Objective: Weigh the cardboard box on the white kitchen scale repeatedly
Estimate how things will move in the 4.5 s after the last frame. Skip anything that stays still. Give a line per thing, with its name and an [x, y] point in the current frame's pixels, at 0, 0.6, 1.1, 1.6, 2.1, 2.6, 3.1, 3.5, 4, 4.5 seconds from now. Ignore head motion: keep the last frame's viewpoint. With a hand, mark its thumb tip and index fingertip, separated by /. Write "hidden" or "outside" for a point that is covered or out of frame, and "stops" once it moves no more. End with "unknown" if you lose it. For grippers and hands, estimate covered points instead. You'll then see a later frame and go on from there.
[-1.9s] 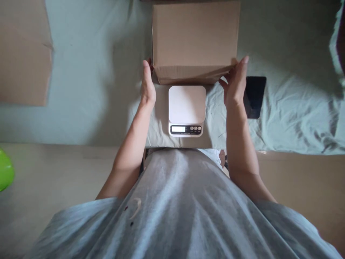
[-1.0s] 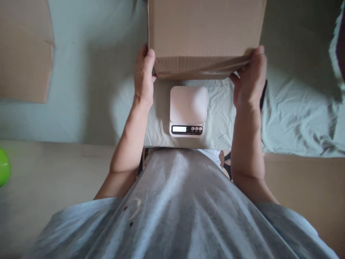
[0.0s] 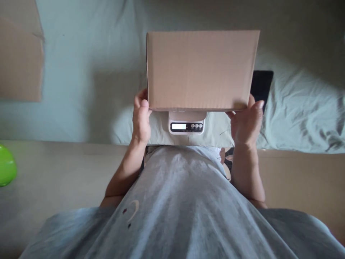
small brown cardboard box: [201, 70] [201, 70] [211, 40] [203, 20] [200, 29] [200, 29] [211, 29] [199, 76] stops
left hand: [144, 100]/[149, 89] [142, 99]/[147, 96] [144, 82]/[146, 67] [150, 52]/[153, 43] [141, 61]/[148, 61] [140, 56]/[149, 56] [135, 71]/[142, 58] [145, 110]/[150, 97] [136, 103]/[145, 95] [141, 104]/[150, 98]
right hand: [262, 100]/[237, 89] [252, 99]/[233, 95] [271, 79]/[259, 66] [252, 42]/[242, 40] [254, 58]/[237, 61] [249, 53]/[233, 56] [272, 69]/[252, 65] [248, 109]/[236, 96] [260, 103]/[237, 93] [251, 104]/[236, 95]

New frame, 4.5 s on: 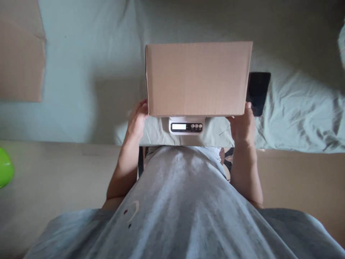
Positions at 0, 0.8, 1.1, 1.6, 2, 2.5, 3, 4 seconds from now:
small brown cardboard box: [198, 78] [204, 24] [198, 35] [199, 36] [198, 34] [208, 44] [202, 79] [202, 78]
left hand: [141, 104]/[150, 98] [155, 51]/[152, 42] [149, 59]/[153, 52] [140, 66]/[148, 65] [144, 55]/[153, 52] [142, 93]/[146, 75] [151, 111]/[152, 97] [142, 103]/[151, 94]
right hand: [249, 104]/[235, 96] [254, 46]/[245, 39] [247, 54]/[232, 54] [251, 62]/[235, 65] [247, 55]/[228, 58] [264, 92]/[249, 82] [245, 114]/[234, 103] [253, 105]/[233, 98]

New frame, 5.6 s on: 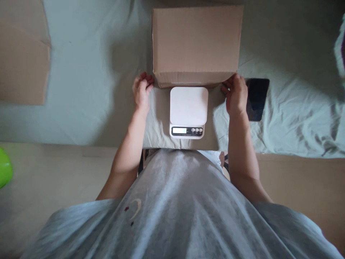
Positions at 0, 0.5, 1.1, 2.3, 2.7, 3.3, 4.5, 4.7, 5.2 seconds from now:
small brown cardboard box: [197, 44] [196, 41] [200, 78] [197, 84] [210, 51] [200, 40] [204, 36] [209, 51] [199, 83]
left hand: [144, 76]/[145, 74] [148, 64]/[153, 60] [153, 114]/[150, 100] [137, 108]/[149, 101] [143, 87]/[147, 71] [151, 61]/[154, 57] [144, 57]/[152, 51] [147, 90]/[149, 72] [152, 115]/[152, 99]
right hand: [237, 73]/[230, 74] [237, 62]/[224, 64] [238, 116]/[235, 102] [249, 110]/[231, 103] unknown

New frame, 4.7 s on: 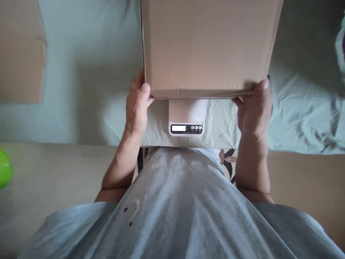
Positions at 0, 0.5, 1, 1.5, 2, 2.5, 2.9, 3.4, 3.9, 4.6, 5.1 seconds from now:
small brown cardboard box: [209, 45] [199, 79] [199, 79] [199, 78] [212, 19] [196, 40] [197, 39] [197, 39] [199, 79] [195, 90] [195, 90]
left hand: [145, 86]/[147, 67] [150, 112]/[150, 96] [134, 102]/[146, 96] [136, 107]/[150, 95] [137, 51]/[142, 37] [148, 59]/[156, 55] [153, 77]/[155, 69] [156, 83]/[161, 72] [153, 117]/[156, 106] [154, 118]/[153, 106] [150, 114]/[152, 106]
right hand: [266, 82]/[247, 71] [242, 112]/[234, 97] [250, 104]/[230, 96] [255, 107]/[233, 94] [275, 46]/[255, 34] [241, 60]/[225, 54] [232, 72]/[228, 63] [222, 80]/[219, 77] [223, 113]/[222, 115] [219, 119]/[221, 110] [222, 119]/[220, 114]

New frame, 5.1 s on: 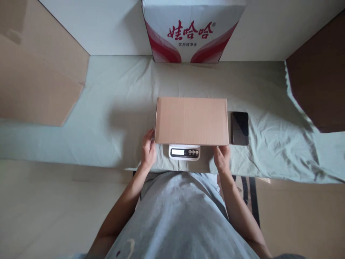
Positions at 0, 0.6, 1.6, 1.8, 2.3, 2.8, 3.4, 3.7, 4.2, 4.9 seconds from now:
small brown cardboard box: [192, 121] [197, 90] [189, 92] [189, 92] [189, 91] [194, 109] [192, 121] [193, 120] [193, 120] [197, 93]
left hand: [154, 139]/[155, 132] [157, 113]/[155, 102] [157, 120]/[158, 108] [158, 122]/[160, 109] [161, 116]/[160, 103] [161, 143]/[156, 123] [160, 152]/[153, 131] [158, 153]/[152, 134] [157, 154]/[154, 135] [157, 126]/[155, 112]
right hand: [215, 146]/[213, 141] [239, 116]/[226, 111] [212, 121]/[212, 112] [209, 123]/[206, 115] [216, 112]/[209, 105] [231, 139]/[222, 132] [226, 146]/[218, 139] [220, 147]/[214, 145] [228, 148]/[224, 138] [239, 122]/[231, 109]

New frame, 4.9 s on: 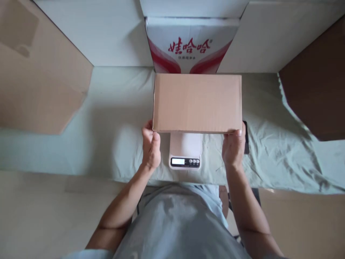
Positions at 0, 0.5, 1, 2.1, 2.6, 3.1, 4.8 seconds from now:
small brown cardboard box: [197, 103] [192, 103] [191, 103] [193, 129] stops
left hand: [158, 135]/[156, 121] [162, 116]/[162, 112] [156, 116]/[162, 108] [154, 149]/[160, 136] [149, 143]/[152, 132] [146, 149]/[149, 137] [161, 123]/[159, 112]

